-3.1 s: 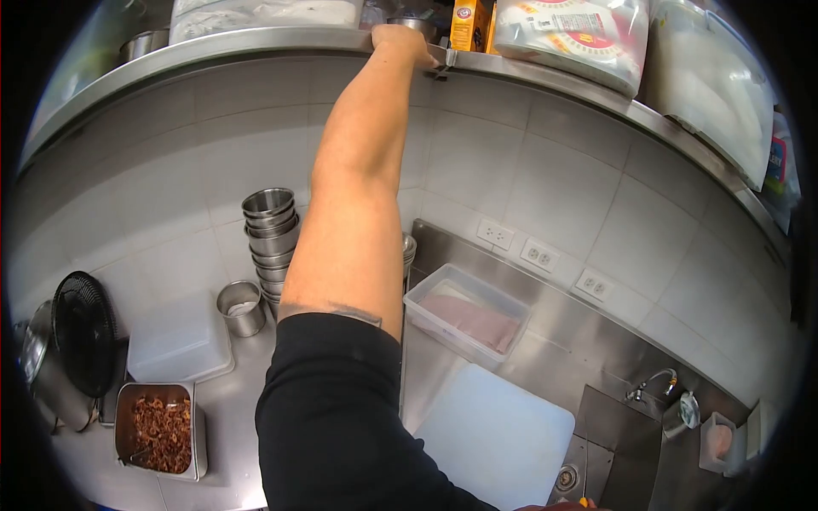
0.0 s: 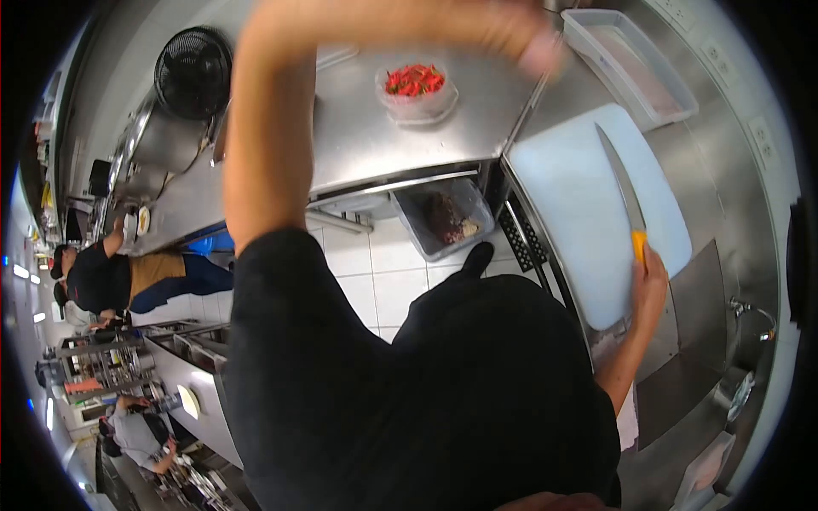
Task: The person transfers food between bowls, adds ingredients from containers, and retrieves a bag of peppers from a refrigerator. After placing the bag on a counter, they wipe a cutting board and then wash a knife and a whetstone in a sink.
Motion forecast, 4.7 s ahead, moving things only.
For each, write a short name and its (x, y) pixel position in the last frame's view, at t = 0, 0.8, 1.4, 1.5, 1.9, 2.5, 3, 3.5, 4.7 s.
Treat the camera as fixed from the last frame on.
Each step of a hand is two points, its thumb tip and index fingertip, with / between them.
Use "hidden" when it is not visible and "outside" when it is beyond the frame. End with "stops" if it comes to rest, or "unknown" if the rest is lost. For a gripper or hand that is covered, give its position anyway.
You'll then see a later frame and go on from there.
chef's knife with yellow handle: (633, 212) (638, 232) stops
left hand: (551, 50)/outside (404, 333)/(402, 322) (401, 370)/(407, 361) (399, 377)/(403, 368) (426, 362)/(428, 352) unknown
right hand: (638, 261)/(648, 243) (628, 420)/(642, 414) (593, 436)/(616, 434) (589, 437)/(616, 435) (598, 443)/(613, 439) (631, 443)/(640, 441) (632, 439)/(638, 437) (633, 446)/(640, 443) (638, 481)/(648, 484)

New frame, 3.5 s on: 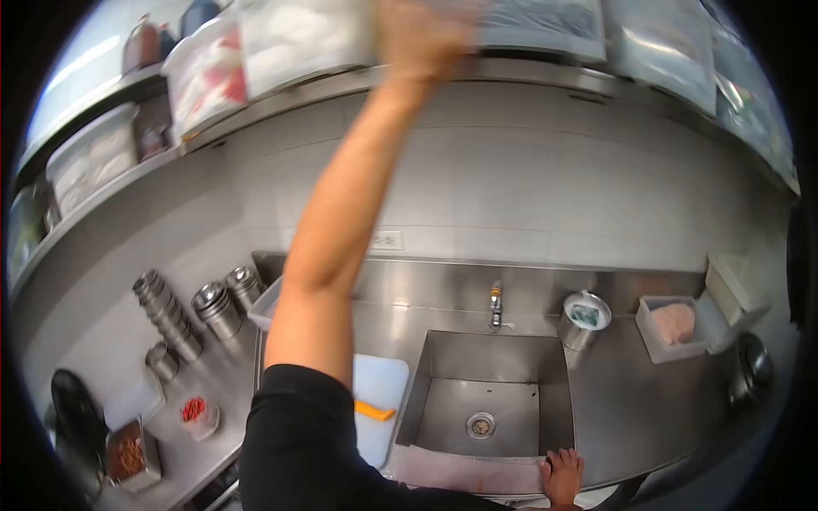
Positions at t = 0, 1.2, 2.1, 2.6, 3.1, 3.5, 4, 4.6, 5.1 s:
gray rectangular whetstone: hidden hidden hidden hidden hidden hidden (456, 413) (456, 415) (481, 378)
left hand: outside (585, 56)/(580, 50) (586, 54)/(575, 47) (591, 55)/(576, 48) (619, 58)/(603, 45) (667, 69)/(647, 37) (411, 420)/(398, 401) (436, 399)/(463, 407) (468, 362)/(486, 369)
right hand: (542, 466)/(551, 454) (618, 445)/(634, 426) (616, 446)/(632, 426) (614, 449)/(630, 429) (615, 450)/(631, 429) (615, 450)/(631, 430) (543, 410)/(544, 372) (501, 368)/(509, 349) (542, 308)/(542, 296)

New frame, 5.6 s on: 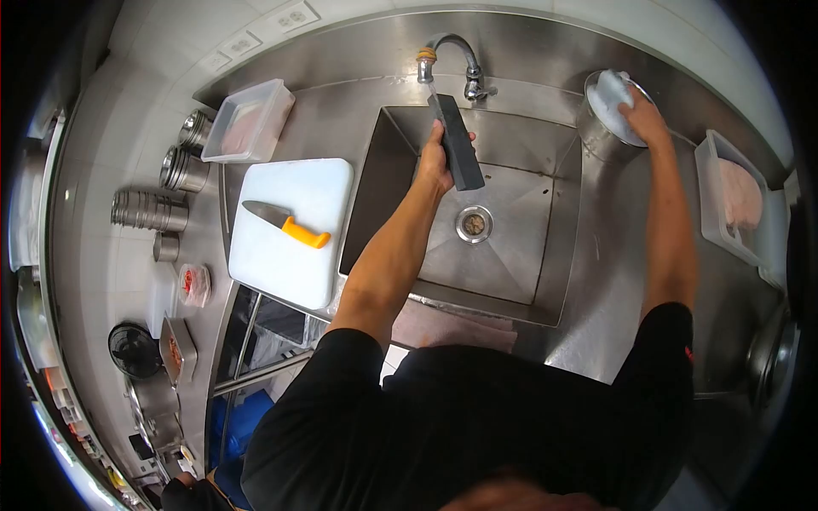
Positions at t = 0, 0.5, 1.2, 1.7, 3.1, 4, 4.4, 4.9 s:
gray rectangular whetstone: (456, 142) (467, 196) (451, 195) (459, 205) (450, 196) (436, 187) (443, 182) (438, 185)
soapy green and white sponge: (615, 93) (464, 179) (448, 203) (457, 165) (438, 216) (433, 214) (444, 230) (454, 226)
left hand: (433, 122)/(462, 127) (452, 168)/(477, 167) (433, 176)/(458, 183) (443, 175)/(467, 188) (433, 173)/(451, 179) (414, 160)/(440, 166) (420, 152)/(452, 170) (424, 154)/(441, 154)
right hand: (620, 109)/(624, 84) (466, 175)/(478, 146) (450, 201)/(447, 187) (463, 171)/(459, 158) (443, 224)/(441, 207) (443, 222)/(435, 206) (450, 237)/(446, 220) (456, 219)/(459, 203)

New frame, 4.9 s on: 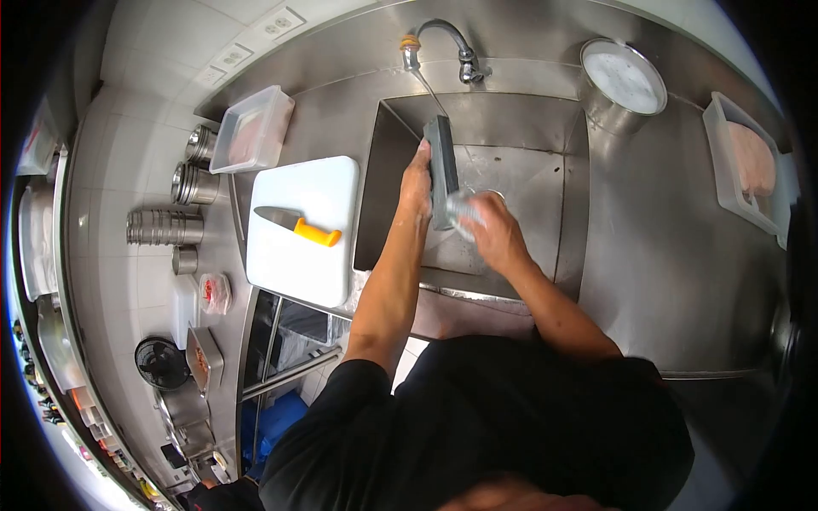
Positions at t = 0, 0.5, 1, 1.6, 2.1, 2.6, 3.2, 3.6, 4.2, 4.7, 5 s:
gray rectangular whetstone: (442, 172) (449, 174) (469, 134) (463, 156) (457, 175) (455, 182) (456, 181) (465, 170) (458, 156) (437, 133) (430, 136)
soapy green and white sponge: (463, 212) (576, 38) (621, 80) stops
left hand: (425, 142)/(443, 141) (453, 136)/(454, 135) (465, 120)/(458, 97) (466, 133)/(463, 123) (454, 151)/(455, 143) (443, 136)/(425, 133) (449, 155)/(434, 146) (459, 147)/(445, 137) (455, 127)/(437, 109) (408, 91)/(411, 93) (405, 116)/(434, 112)
right hand: (462, 205)/(463, 188) (573, 41)/(585, 27) (493, 82)/(496, 78) (411, 118)/(415, 115) (449, 152)/(454, 141) (425, 176)/(440, 135) (434, 146)/(436, 133) (475, 80)/(470, 59) (442, 109)/(446, 94) (437, 108)/(439, 108) (425, 109)/(429, 101)

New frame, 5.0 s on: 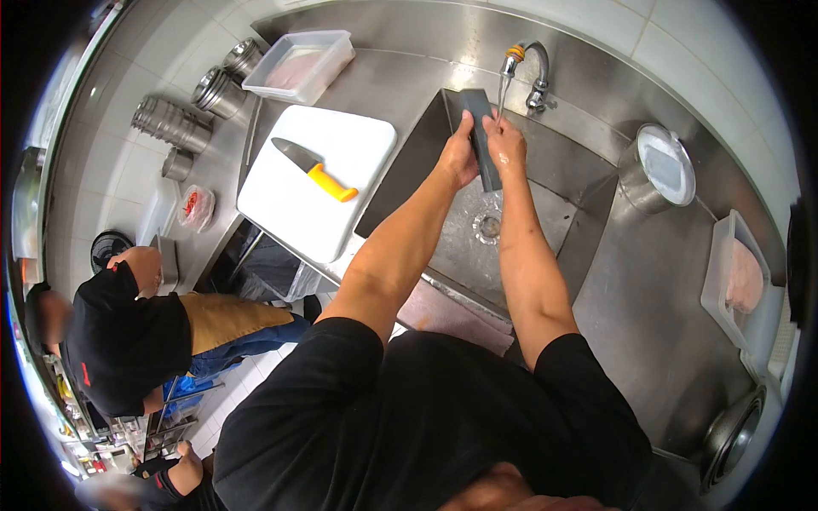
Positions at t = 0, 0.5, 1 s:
gray rectangular whetstone: (482, 139) (505, 158) (520, 158)
left hand: (471, 112)/(495, 120) (492, 115)/(506, 124) (505, 125)/(526, 135)
right hand: (490, 114)/(493, 109) (490, 89)/(490, 110) (513, 101)/(518, 110)

